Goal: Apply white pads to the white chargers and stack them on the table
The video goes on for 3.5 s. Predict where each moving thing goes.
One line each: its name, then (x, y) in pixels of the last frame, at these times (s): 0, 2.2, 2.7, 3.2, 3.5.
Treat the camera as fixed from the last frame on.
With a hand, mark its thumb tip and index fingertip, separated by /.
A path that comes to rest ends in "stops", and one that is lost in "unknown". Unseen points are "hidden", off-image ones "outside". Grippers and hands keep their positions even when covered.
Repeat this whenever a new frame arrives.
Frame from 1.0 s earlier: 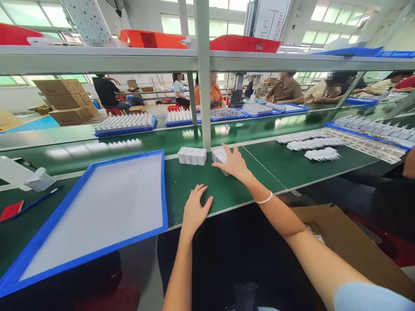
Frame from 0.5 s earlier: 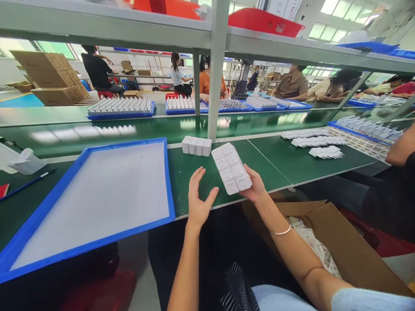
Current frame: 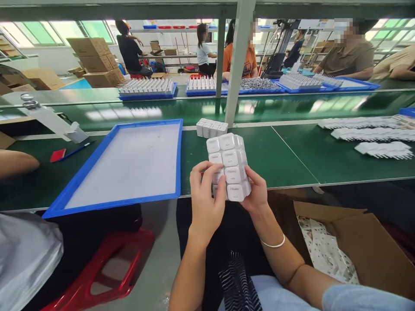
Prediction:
thick stack of white pad sheets: (230, 166) (292, 188) (283, 185) (262, 161) (259, 150)
left hand: (221, 179)/(223, 169) (268, 202)/(270, 205) (263, 195)/(256, 197) (247, 162)/(242, 176) (245, 142)/(244, 152)

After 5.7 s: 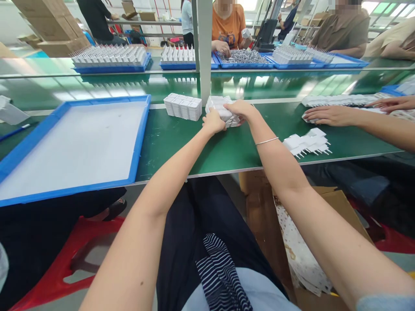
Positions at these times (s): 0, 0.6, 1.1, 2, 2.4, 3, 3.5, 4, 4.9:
thick stack of white pad sheets: (222, 111) (211, 109) stops
left hand: (231, 122)/(220, 111) (188, 114)/(197, 100) (192, 109)/(194, 92) (183, 102)/(184, 90) (183, 103)/(184, 91) (184, 106)/(186, 95) (187, 106)/(190, 96) (187, 102)/(190, 92) (212, 124)/(210, 115)
right hand: (220, 107)/(225, 110) (204, 109)/(216, 103) (206, 116)/(212, 104) (205, 111)/(210, 107) (203, 113)/(207, 102) (203, 112)/(204, 107) (200, 114)/(201, 104) (209, 104)/(206, 104) (218, 102)/(220, 97)

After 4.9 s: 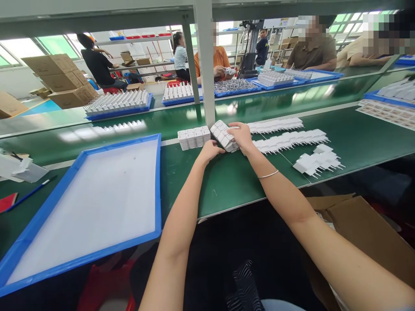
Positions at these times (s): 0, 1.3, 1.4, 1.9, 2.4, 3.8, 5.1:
left hand: (225, 152)/(221, 143) (236, 149)/(223, 135) (233, 149)/(224, 135) (219, 133)/(226, 132) (220, 133)/(227, 134) (212, 144)/(214, 146) (222, 134)/(220, 138)
right hand: (228, 131)/(228, 126) (226, 135)/(226, 128) (227, 136)/(228, 124) (228, 136)/(228, 127) (227, 135)/(228, 129) (224, 147)/(228, 129) (226, 137)/(225, 130)

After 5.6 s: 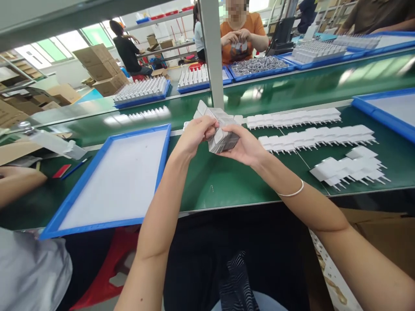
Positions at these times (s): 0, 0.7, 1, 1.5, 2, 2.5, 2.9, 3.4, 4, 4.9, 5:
thick stack of white pad sheets: (219, 130) (212, 152) (208, 150) (206, 152) (206, 151) (208, 149) (208, 146) (219, 140) (226, 138) (219, 150) (219, 151)
left hand: (215, 121)/(217, 129) (209, 146)/(207, 154) (205, 146)/(197, 157) (203, 145)/(195, 156) (199, 150)/(198, 149) (195, 153)/(189, 147) (201, 161)/(199, 155) (199, 148)/(202, 147) (194, 164)/(198, 171) (208, 142)/(210, 121) (210, 140)/(212, 134)
right hand: (221, 128)/(218, 127) (212, 153)/(210, 150) (214, 154)/(211, 149) (212, 155)/(207, 150) (213, 152)/(207, 147) (215, 150)/(209, 144) (218, 148)/(212, 142) (234, 145)/(218, 142) (241, 144)/(225, 139) (230, 156)/(223, 147) (229, 156)/(222, 148)

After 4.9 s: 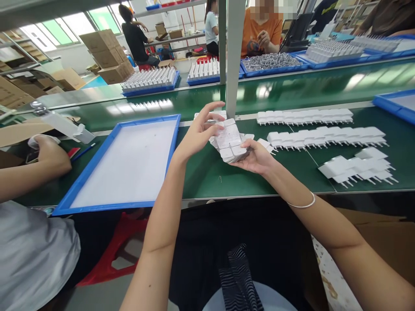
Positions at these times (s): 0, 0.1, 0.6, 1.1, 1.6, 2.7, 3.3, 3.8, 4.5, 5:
thick stack of white pad sheets: (230, 140) (230, 141) (236, 146) (235, 143) (236, 142) (250, 120) (223, 141) (251, 106) (239, 121) (239, 122)
left hand: (223, 129)/(226, 109) (225, 127)/(227, 122) (231, 144)/(232, 142) (230, 134)/(228, 143) (229, 133)/(220, 132) (246, 131)/(246, 137) (221, 142)/(227, 135) (245, 100)/(250, 105) (239, 123)/(241, 124) (237, 141)/(238, 131)
right hand: (240, 147)/(233, 139) (239, 147)/(232, 139) (239, 148)/(233, 141) (239, 148)/(234, 140) (239, 148)/(234, 141) (239, 144)/(251, 121) (221, 149)/(219, 136) (251, 105)/(248, 104) (241, 125)/(239, 117) (239, 123)/(237, 113)

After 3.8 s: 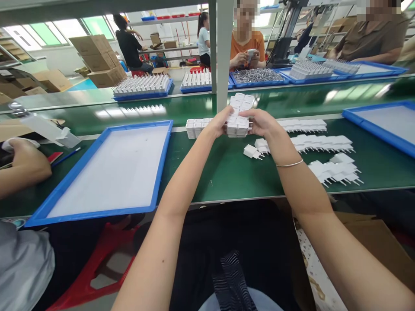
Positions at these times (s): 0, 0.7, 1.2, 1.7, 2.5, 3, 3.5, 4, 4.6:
thick stack of white pad sheets: (239, 116) (230, 129) stops
thin bunch of white pad sheets: hidden hidden hidden hidden (231, 121) (233, 116) (220, 125) (207, 162) (209, 155)
left hand: (235, 110)/(239, 114) (230, 130)/(232, 131) (228, 147)/(229, 138) (227, 145)/(233, 134) (229, 142)/(237, 130) (232, 125)/(235, 121) (222, 132)/(218, 129) (189, 151)/(188, 145) (194, 164)/(188, 149)
right hand: (240, 115)/(237, 113) (232, 132)/(230, 124) (230, 130)/(228, 121) (236, 130)/(234, 135) (238, 130)/(231, 128) (238, 126)/(232, 118) (223, 122)/(221, 123) (202, 161)/(204, 158) (212, 156)/(211, 157)

